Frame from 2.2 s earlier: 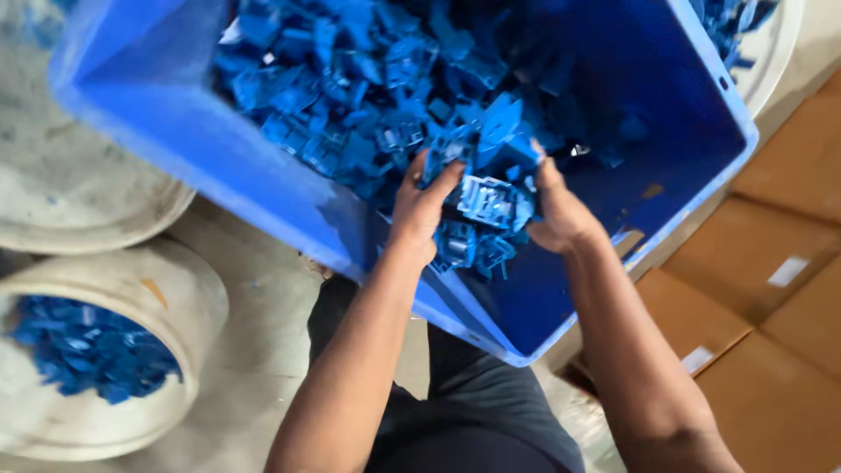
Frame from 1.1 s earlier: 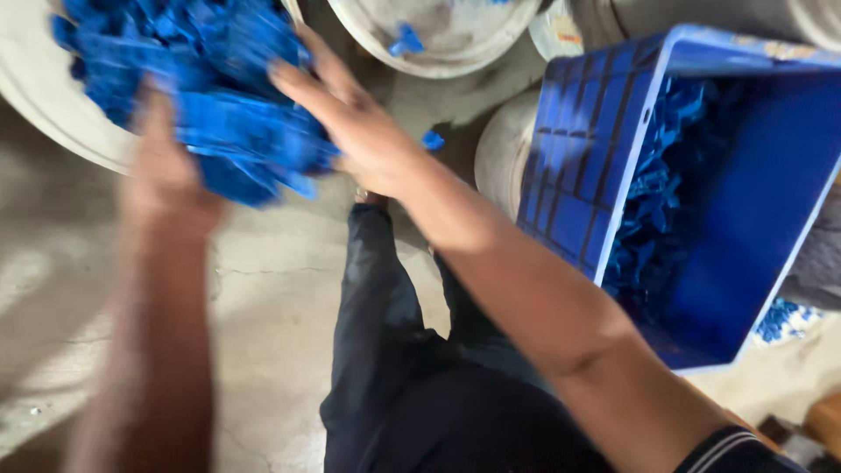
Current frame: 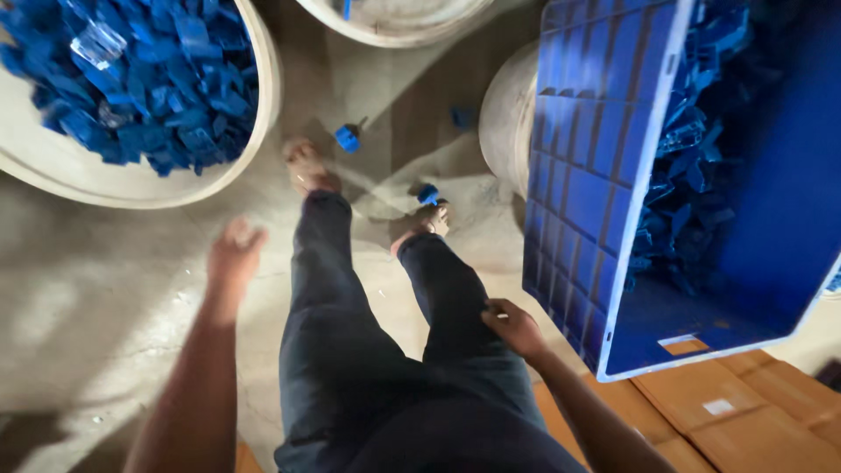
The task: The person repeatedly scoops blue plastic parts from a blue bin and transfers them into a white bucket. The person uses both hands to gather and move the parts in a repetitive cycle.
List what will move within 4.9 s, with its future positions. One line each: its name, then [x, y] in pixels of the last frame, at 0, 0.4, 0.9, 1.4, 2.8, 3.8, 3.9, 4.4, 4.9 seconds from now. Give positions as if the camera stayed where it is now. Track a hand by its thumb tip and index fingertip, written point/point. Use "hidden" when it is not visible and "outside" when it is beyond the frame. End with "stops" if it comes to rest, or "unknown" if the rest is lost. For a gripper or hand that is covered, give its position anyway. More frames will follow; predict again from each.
small blue plastic part: [461, 117] [461, 117] [461, 117] [447, 188] [361, 103] hidden hidden hidden hidden
small blue plastic part: [427, 194] [427, 194] [427, 194] [427, 194] [333, 104] hidden hidden hidden hidden
small blue plastic part: [347, 137] [347, 137] [347, 137] [347, 137] [296, 95] hidden hidden hidden hidden
left hand: [277, 222]/[250, 211] [276, 136]/[231, 107] [262, 156]/[250, 152] [249, 170]/[233, 161] [291, 155]/[269, 155] [593, 180]/[592, 131] [665, 122]/[645, 77] [678, 17]/outside [661, 42]/[601, 11]
right hand: [477, 307]/[483, 292] [429, 228]/[437, 211] [443, 126]/[461, 99] [442, 175]/[452, 171] [342, 135]/[345, 99] [672, 263]/[644, 250] [681, 242]/[653, 229] [738, 140]/[738, 134] [783, 27]/[802, 25]

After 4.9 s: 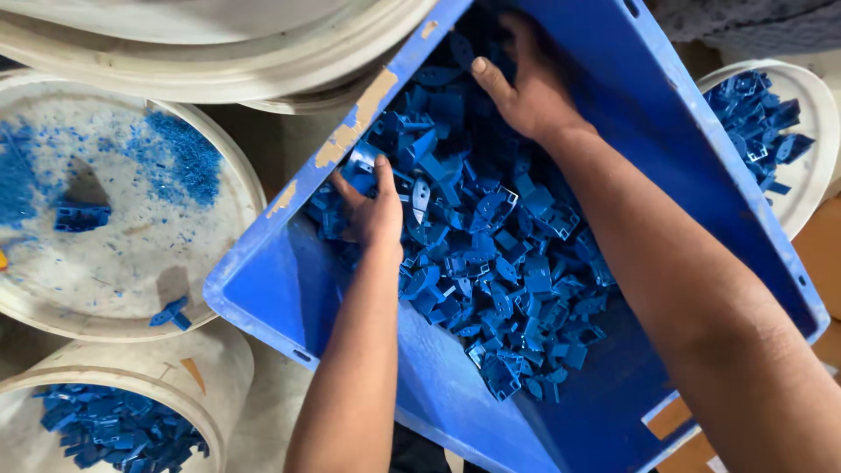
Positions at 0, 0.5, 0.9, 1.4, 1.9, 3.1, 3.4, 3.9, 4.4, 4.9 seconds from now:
bunch of blue plastic parts: hidden hidden hidden hidden hidden [479, 246] [528, 300] [596, 399] outside hidden
left hand: [384, 156]/[326, 165] [380, 153]/[338, 163] [379, 149]/[329, 164] [380, 150]/[347, 173] [384, 146]/[339, 176] [440, 235]/[432, 228] [492, 294]/[483, 274] [537, 403]/[524, 341] outside outside
right hand: [462, 66]/[500, 13] [436, 64]/[453, 44] [423, 68]/[440, 32] [420, 78]/[440, 61] [424, 94]/[449, 74] [501, 235]/[491, 188] [547, 305]/[545, 248] [598, 432]/[608, 360] outside outside

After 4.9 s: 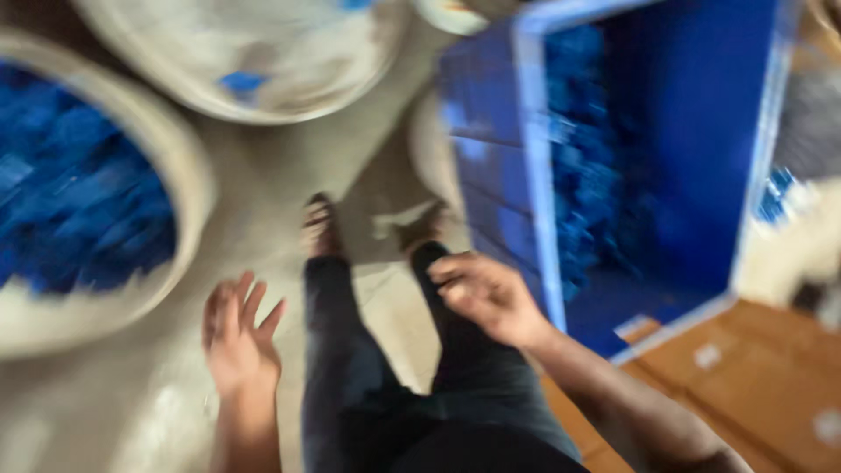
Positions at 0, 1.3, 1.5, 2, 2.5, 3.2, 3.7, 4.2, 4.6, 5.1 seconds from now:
bunch of blue plastic parts: hidden hidden hidden hidden [532, 182] [540, 195] [560, 218] [647, 271] [319, 275] hidden
left hand: [229, 297]/[224, 283] [554, 153]/[526, 112] [550, 130]/[511, 114] [551, 139]/[515, 121] [562, 159]/[533, 115] [547, 202]/[537, 147] [547, 232]/[549, 167] [646, 308]/[649, 225] [368, 354]/[287, 252] [304, 312]/[283, 288]
right hand: [455, 287]/[441, 264] [541, 194]/[566, 157] [560, 182]/[556, 163] [576, 167]/[556, 161] [562, 159]/[543, 170] [574, 172]/[550, 164] [588, 179]/[559, 168] [675, 260]/[627, 236] [350, 273]/[308, 235] [499, 250]/[490, 231]

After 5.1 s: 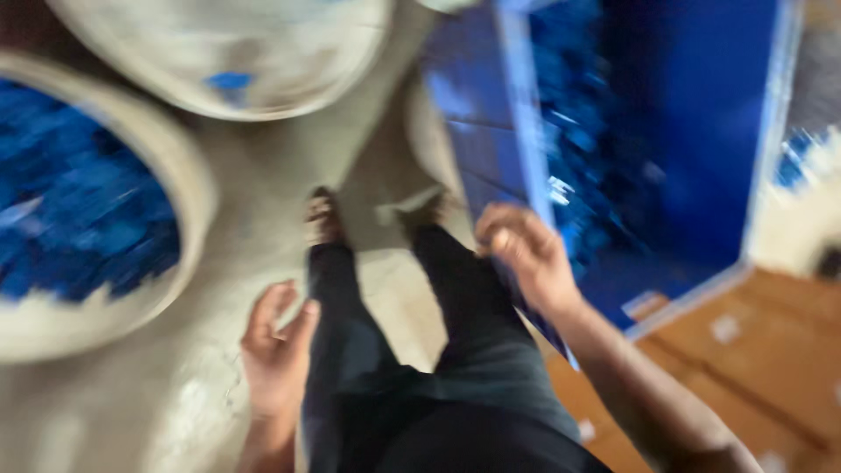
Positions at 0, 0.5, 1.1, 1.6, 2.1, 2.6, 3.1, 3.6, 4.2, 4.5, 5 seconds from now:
bunch of blue plastic parts: hidden hidden hidden hidden hidden hidden [493, 173] [495, 185] [487, 187] [495, 190] [487, 208]
left hand: [309, 311]/[287, 288] [535, 172]/[522, 137] [499, 75]/[454, 24] [484, 101]/[445, 69] [482, 105]/[455, 45] [511, 87]/[485, 59] [512, 82]/[490, 102] [529, 126]/[480, 132] [520, 138]/[483, 153] [524, 139]/[495, 163] [517, 146]/[487, 185]
right hand: [499, 240]/[489, 220] [547, 250]/[545, 247] [535, 232]/[527, 240] [547, 231]/[518, 236] [550, 215]/[508, 222] [546, 212]/[501, 220] [544, 203]/[493, 214] [541, 195]/[488, 199] [530, 195]/[481, 192] [535, 193]/[492, 186] [523, 209]/[486, 199]

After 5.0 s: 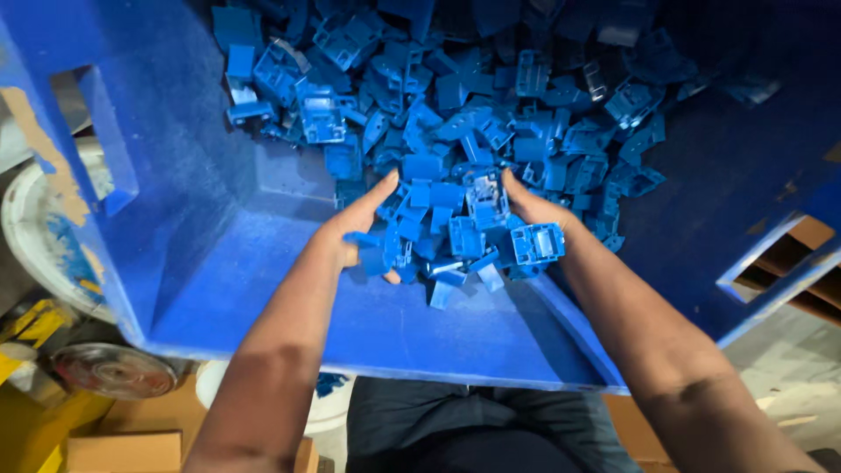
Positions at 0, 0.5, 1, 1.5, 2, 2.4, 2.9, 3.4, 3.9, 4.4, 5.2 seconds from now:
bunch of blue plastic parts: [449, 229] [510, 237] [589, 271] [542, 350] outside hidden hidden hidden hidden hidden hidden
left hand: [396, 171]/[431, 201] [439, 191]/[483, 207] [515, 243]/[534, 202] [392, 398]/[427, 283] outside/[256, 467] [291, 444]/[306, 422] [358, 378]/[359, 359] [234, 246]/[233, 224] [233, 115]/[263, 119] [219, 108]/[243, 103] [259, 70]/[331, 77]
right hand: [504, 165]/[465, 179] [570, 154]/[512, 174] [678, 165]/[584, 183] [533, 257]/[530, 230] outside/[244, 460] [253, 467]/[255, 422] [455, 328]/[446, 297] [586, 167]/[557, 146] outside outside [288, 83]/[313, 46]

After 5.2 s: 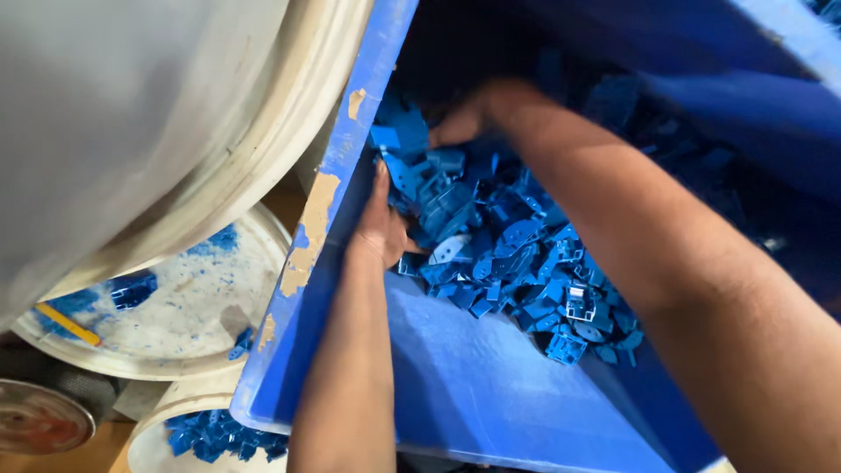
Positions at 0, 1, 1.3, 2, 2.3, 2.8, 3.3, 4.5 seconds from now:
bunch of blue plastic parts: [423, 177] [451, 208] [516, 263] [664, 409] outside outside hidden hidden
left hand: [378, 141]/[414, 151] [414, 185]/[439, 189] [475, 258]/[487, 246] [583, 399]/[615, 365] [526, 463]/[573, 426] outside outside/[268, 463] [389, 224]/[355, 211]
right hand: [397, 157]/[408, 121] [432, 180]/[442, 125] [506, 233]/[499, 173] [637, 382]/[639, 280] [564, 453]/[579, 339] outside outside [616, 280]/[587, 261]

